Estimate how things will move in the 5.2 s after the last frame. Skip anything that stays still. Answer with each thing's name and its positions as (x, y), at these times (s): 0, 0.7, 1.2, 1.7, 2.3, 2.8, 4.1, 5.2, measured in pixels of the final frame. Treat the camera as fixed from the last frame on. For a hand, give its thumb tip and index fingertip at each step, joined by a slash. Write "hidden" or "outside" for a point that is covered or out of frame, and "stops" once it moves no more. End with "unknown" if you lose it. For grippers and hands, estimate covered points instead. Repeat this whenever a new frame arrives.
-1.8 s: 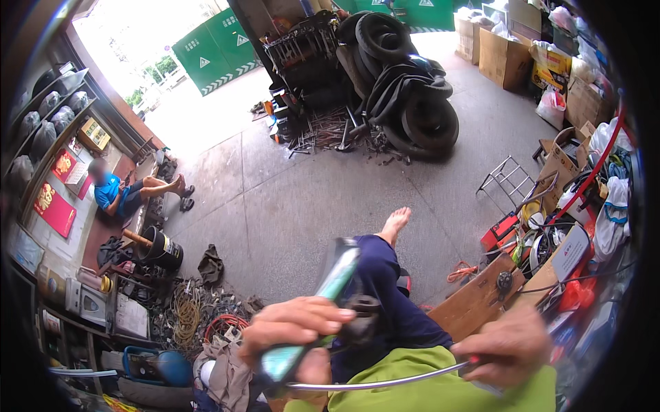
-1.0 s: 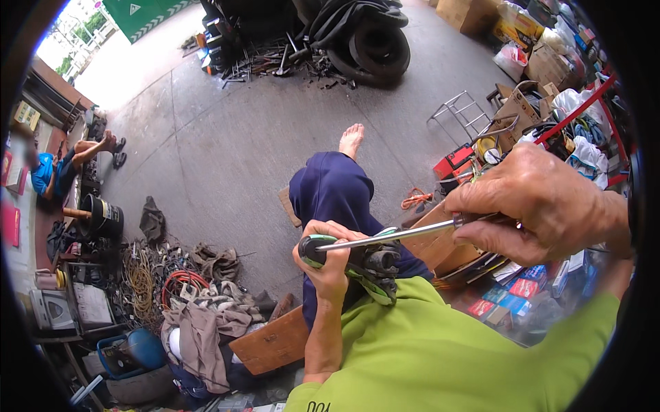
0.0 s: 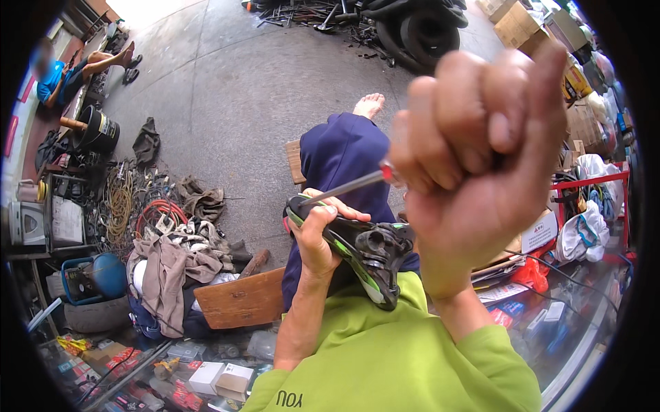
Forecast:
black and green bicycle saddle: (361, 247) (359, 246) (360, 245) (356, 248) (354, 244) (355, 246) (357, 246) (374, 232)
red-handled screwdriver: (377, 176) (351, 162) (360, 158) (324, 160) (288, 220) (316, 202) (354, 158) (447, 205)
left hand: (327, 208)/(331, 206) (316, 207)/(325, 206) (310, 209)/(316, 204) (309, 214)/(318, 213) (310, 217)/(317, 214) (310, 216)/(319, 215) (312, 217)/(320, 216) (353, 211)/(348, 209)
right hand: (577, 83)/(516, 152) (412, 73)/(385, 113) (491, 72)/(448, 111) (428, 44)/(386, 102) (496, 21)/(444, 201) outside/(467, 143) (391, 107)/(402, 83) (487, 216)/(512, 187)

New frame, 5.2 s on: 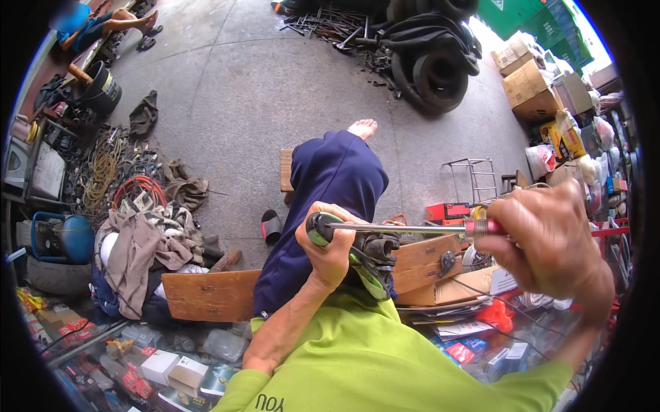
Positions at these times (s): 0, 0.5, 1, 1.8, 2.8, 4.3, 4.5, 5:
red-handled screwdriver: (443, 230) (438, 244) (432, 222) (428, 227) (424, 238) (405, 249) (398, 254) (411, 238)
left hand: (346, 224)/(343, 222) (355, 217)/(346, 214) (349, 221)/(340, 220) (339, 221)/(336, 217) (338, 220)/(333, 215) (291, 210)/(313, 219) (295, 211)/(317, 221) (299, 215)/(319, 221)
right hand: (478, 243)/(501, 223) (482, 247)/(488, 230) (462, 236)/(487, 220) (458, 244)/(478, 223) (462, 232)/(479, 209) (455, 253)/(453, 241) (448, 259)/(445, 250) (444, 252)/(461, 231)

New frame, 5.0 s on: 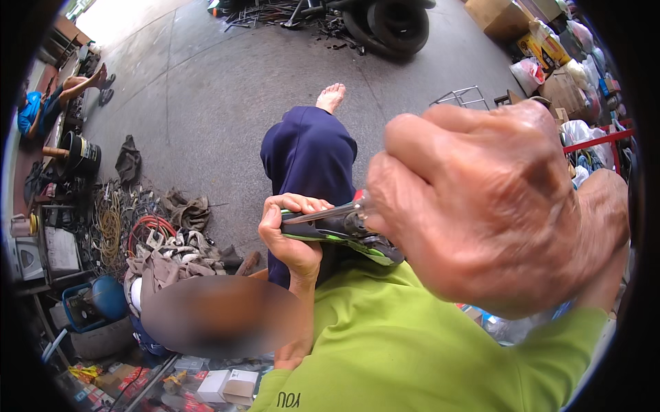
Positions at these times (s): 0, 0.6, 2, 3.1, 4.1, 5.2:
black and green bicycle saddle: (340, 229) (277, 266) (236, 302) (234, 294) (242, 294) (239, 288)
red-handled screwdriver: (353, 209) (429, 180) (359, 240) (353, 263) (356, 255) (348, 258)
left hand: (271, 209)/(293, 207) (171, 255)/(185, 257) (168, 272)/(189, 258) (178, 271)/(195, 239) (190, 259)/(209, 239) (185, 255)/(207, 229)
right hand: (406, 212)/(413, 183) (461, 188)/(477, 168) (387, 238)/(389, 227) (376, 266)/(381, 252) (381, 256)/(378, 244) (373, 264)/(367, 247)

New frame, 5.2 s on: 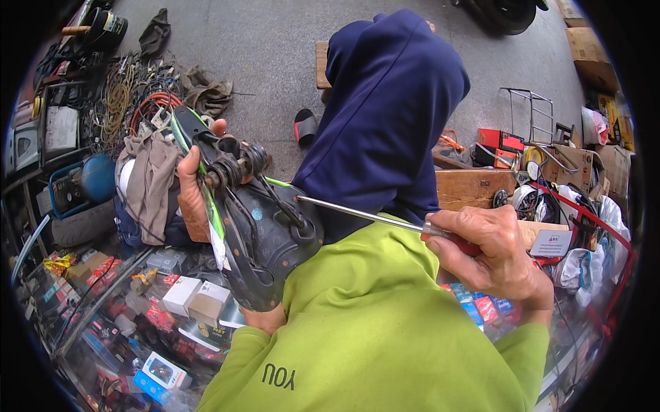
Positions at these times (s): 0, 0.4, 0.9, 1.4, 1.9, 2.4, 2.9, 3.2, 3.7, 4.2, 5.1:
black and green bicycle saddle: (245, 208) (248, 207) (248, 201) (248, 201) (249, 204) (249, 204) (252, 208) (255, 212) (258, 209) (256, 205) (292, 169)
red-handled screwdriver: (407, 226) (408, 233) (408, 210) (408, 197) (415, 222) (412, 221) (415, 235) (420, 237) (413, 227) (419, 231) (523, 230)
left hand: (185, 149)/(224, 120) (186, 148)/(225, 119) (193, 146)/(229, 121) (195, 146)/(233, 118) (197, 143)/(231, 119) (194, 147)/(230, 120) (196, 153)/(226, 122) (206, 170)/(232, 123) (219, 175)/(239, 122) (205, 162)/(235, 117) (161, 136)/(220, 33)
right hand: (433, 247)/(436, 224) (438, 252)/(438, 225) (441, 223)/(435, 197) (444, 209)/(437, 184) (445, 233)/(445, 215) (439, 232)/(436, 211) (446, 253)/(443, 232) (448, 254)/(436, 227) (438, 245)/(439, 219) (440, 244)/(434, 236) (553, 272)/(570, 231)

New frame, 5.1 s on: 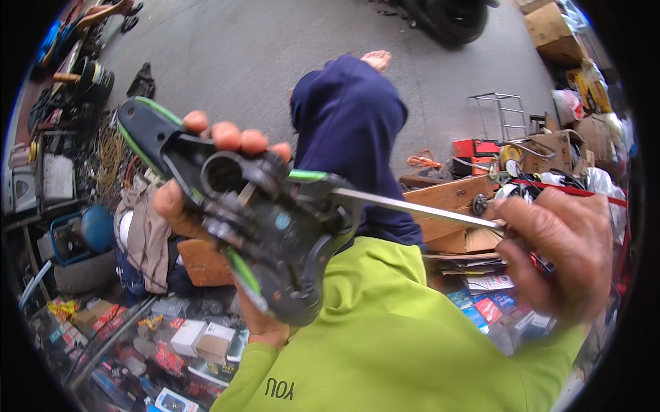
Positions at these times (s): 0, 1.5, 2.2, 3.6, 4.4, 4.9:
black and green bicycle saddle: (258, 211) (314, 198) (306, 198) stops
red-handled screwdriver: (464, 218) (462, 219) (462, 208) (475, 191) (514, 209) (483, 201)
left hand: (161, 196)/(191, 118) (251, 143)/(280, 118) (246, 141)/(276, 120) (242, 143)/(276, 119) (247, 139)/(280, 114) (247, 139)/(283, 114)
right hand: (510, 247)/(511, 205) (572, 308)/(547, 298) (601, 139)/(538, 186) (600, 160)/(555, 202) (624, 217)/(559, 244) (599, 148)/(545, 212)

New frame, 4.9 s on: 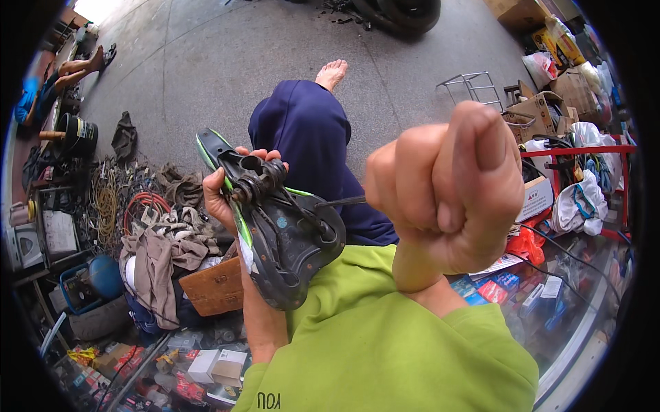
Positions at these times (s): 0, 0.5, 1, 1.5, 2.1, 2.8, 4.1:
red-handled screwdriver: (359, 199) (354, 215) (342, 214) (330, 221) (329, 211) (337, 205) (354, 197)
right hand: (510, 100)/(458, 194) (531, 307)/(466, 269) (467, 278)/(428, 266) (469, 380)/(444, 295) (503, 232)/(437, 248) (517, 211)/(451, 216) (469, 216)/(441, 242)

